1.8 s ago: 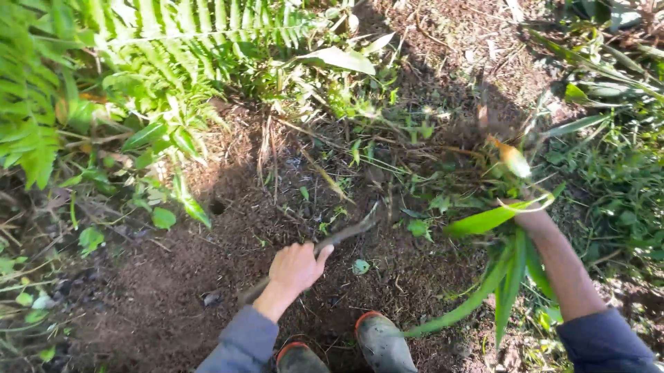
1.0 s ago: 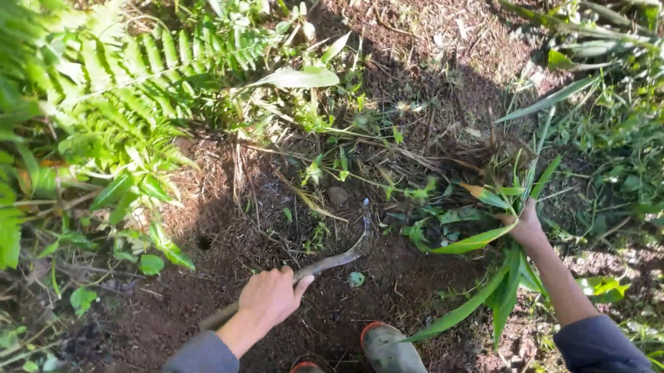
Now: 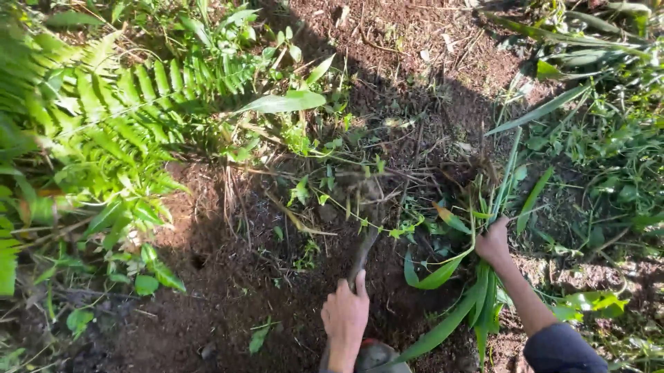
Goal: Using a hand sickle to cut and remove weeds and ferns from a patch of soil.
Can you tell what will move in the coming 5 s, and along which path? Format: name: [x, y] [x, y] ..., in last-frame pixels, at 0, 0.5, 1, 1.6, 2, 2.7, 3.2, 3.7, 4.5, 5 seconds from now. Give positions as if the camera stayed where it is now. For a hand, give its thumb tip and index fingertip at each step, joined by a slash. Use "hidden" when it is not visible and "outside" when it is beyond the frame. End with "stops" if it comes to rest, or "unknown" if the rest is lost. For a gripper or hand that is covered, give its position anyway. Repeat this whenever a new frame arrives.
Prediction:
hand sickle with wooden handle: [361, 259] [356, 289] [351, 276] [388, 294] [309, 276] [385, 296] [307, 269] [372, 292] [310, 236] [219, 355]
bunch of long-leaved weeds: [483, 236] [485, 238] [484, 236] [483, 238] [438, 234] [421, 238] [416, 233] [419, 242] [409, 237] [352, 229]
left hand: [363, 271]/[357, 296] [358, 296]/[353, 318] [354, 290]/[352, 312] [388, 309]/[373, 315] [334, 296]/[325, 291] [395, 312]/[379, 300] [327, 283]/[321, 289] [382, 308]/[366, 298] [315, 263]/[310, 247] [229, 372]/[223, 367]
right hand: [484, 242]/[493, 223] [485, 247]/[491, 228] [482, 246]/[496, 224] [481, 247]/[499, 226] [433, 240]/[443, 219] [380, 235]/[440, 207] [376, 232]/[441, 206] [389, 238]/[436, 213] [380, 240]/[427, 216] [341, 233]/[357, 206]

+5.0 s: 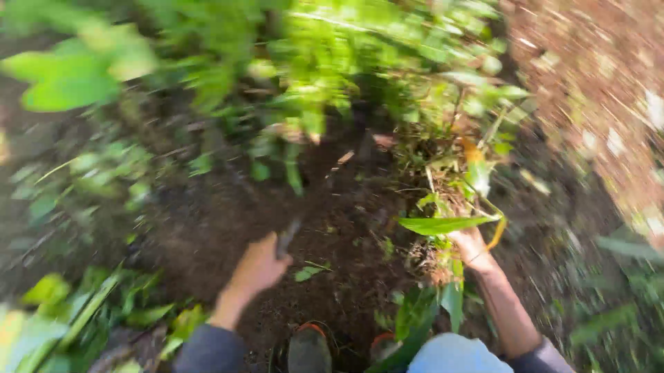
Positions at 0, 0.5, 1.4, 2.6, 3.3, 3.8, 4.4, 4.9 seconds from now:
hand sickle with wooden handle: [285, 238] [264, 350] hidden [300, 309] [328, 270] [319, 202] [339, 171] [345, 230]
bunch of long-leaved weeds: [448, 223] [228, 258] outside hidden hidden hidden hidden hidden
left hand: [288, 256]/[280, 249] [266, 362]/[259, 348] outside [303, 324]/[293, 321] [323, 290]/[313, 270] [313, 224]/[304, 206] [333, 199]/[327, 186] [345, 256]/[339, 258]
right hand: [443, 220]/[461, 208] [233, 292]/[212, 265] outside [358, 263]/[354, 256] [388, 248]/[379, 235] [395, 248]/[389, 234] [392, 259]/[390, 238] [413, 199]/[421, 191]

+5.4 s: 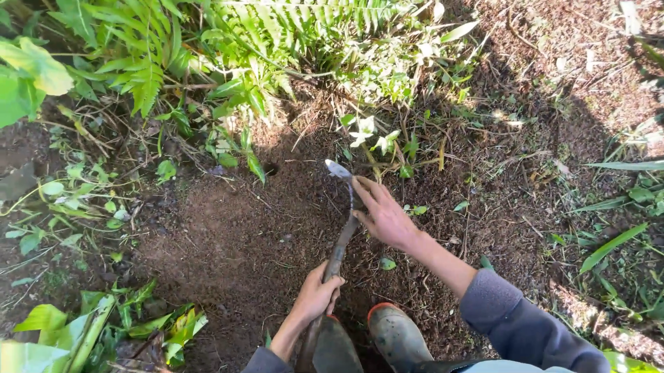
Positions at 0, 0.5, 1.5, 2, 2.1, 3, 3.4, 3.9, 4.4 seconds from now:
hand sickle with wooden handle: [342, 240] [346, 263] [331, 170] [334, 155] [337, 165] [336, 182] [348, 248] [282, 221] [296, 203]
weed with dry stalks and a long leaf: hidden hidden [378, 124] [377, 123] [377, 130] [371, 149] [387, 186] [373, 194] [373, 187]
left hand: [340, 279]/[342, 275] [335, 303]/[331, 303] [328, 186]/[313, 187] [336, 175]/[326, 190] [340, 176]/[329, 190] [337, 210]/[330, 225] [344, 271]/[326, 284] [270, 238]/[258, 241] [287, 236]/[275, 233]
right hand: [352, 215]/[352, 181] [366, 205]/[365, 192] [405, 135]/[404, 144] [399, 143]/[402, 155] [401, 148]/[404, 160] [404, 194]/[404, 199] [440, 234]/[440, 236] [453, 196]/[455, 194] [370, 201]/[376, 182]

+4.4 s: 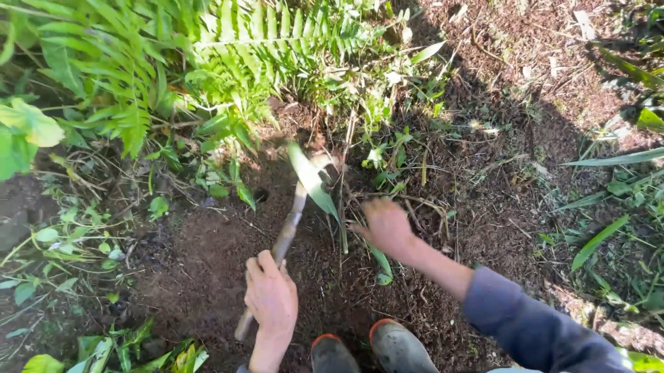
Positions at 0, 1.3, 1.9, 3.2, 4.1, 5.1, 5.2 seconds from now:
hand sickle with wooden handle: [288, 230] [306, 206] [326, 219] [314, 230] [300, 224] [328, 169] [338, 207]
weed with dry stalks and a long leaf: [363, 207] [389, 230] [409, 227] [410, 224] [409, 224] [391, 245] [386, 253]
left hand: [282, 264]/[270, 262] [310, 230]/[295, 218] [318, 233]/[304, 233] [318, 241]/[320, 259] [301, 252]/[294, 244] [315, 194]/[313, 189] [323, 226]/[321, 221]
right hand: [360, 221]/[365, 202] [414, 255]/[418, 254] [442, 244]/[431, 241] [431, 238]/[432, 244] [423, 230]/[431, 228] [375, 258]/[368, 244] [378, 259]/[371, 241]

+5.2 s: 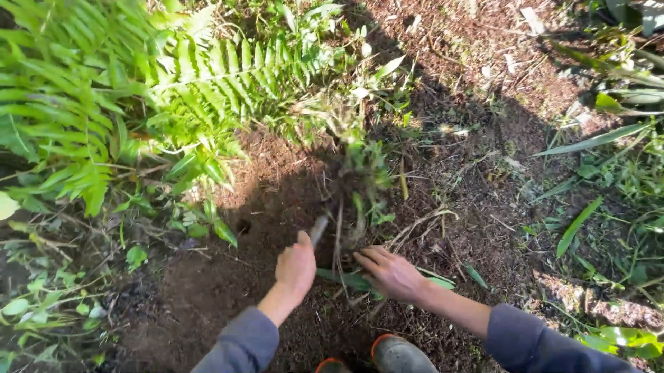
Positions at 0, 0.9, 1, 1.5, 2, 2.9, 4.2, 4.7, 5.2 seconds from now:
hand sickle with wooden handle: [319, 228] [309, 200] [303, 193] [300, 230] [335, 200] [329, 209] [262, 219] [321, 269] [307, 212]
leafy green weed sprig: [367, 176] [381, 178] [381, 178] [378, 159] [377, 152] [387, 158] [355, 221] [360, 263] [358, 280]
left hand: [306, 250]/[304, 245] [303, 221]/[298, 200] [299, 216]/[292, 199] [285, 250]/[271, 247] [335, 213]/[315, 223] [329, 231]/[309, 242] [263, 235]/[246, 228] [311, 291]/[309, 275] [301, 238]/[298, 231]
right hand: [365, 276]/[356, 258] [371, 282]/[354, 268] [366, 282]/[355, 268] [376, 200]/[390, 188] [395, 191]/[397, 188] [411, 222]/[411, 214] [372, 236]/[371, 231] [376, 281]/[367, 272] [376, 295]/[361, 266]

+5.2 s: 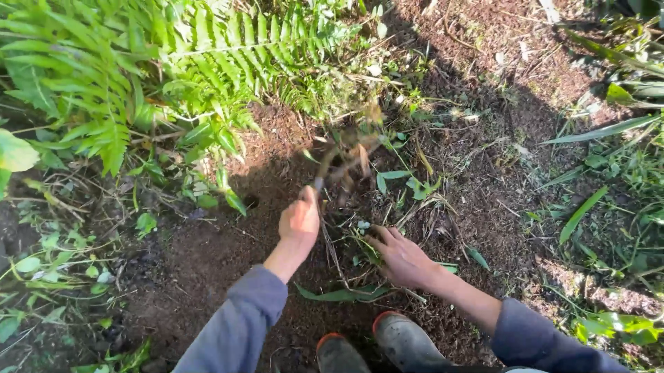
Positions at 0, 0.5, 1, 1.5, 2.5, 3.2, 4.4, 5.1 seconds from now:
hand sickle with wooden handle: [316, 186] [297, 249] [281, 230] [272, 199] [338, 269] [308, 272] [292, 290] [319, 280]
small tuft of green weeds: [396, 109] [396, 109] [390, 121] [354, 222] [356, 207] [344, 204] stops
left hand: [310, 212]/[307, 206] [301, 268]/[287, 269] [290, 245]/[279, 254] [279, 218]/[268, 225] [327, 288]/[309, 317] [308, 298]/[290, 277] [293, 301]/[281, 308] [323, 296]/[313, 295]
right hand: [383, 269]/[368, 241] [354, 137]/[382, 119] [397, 143]/[397, 154] [373, 241]/[372, 232] [373, 206]/[370, 205] [380, 283]/[363, 233] [375, 278]/[364, 227] [372, 276]/[360, 230]

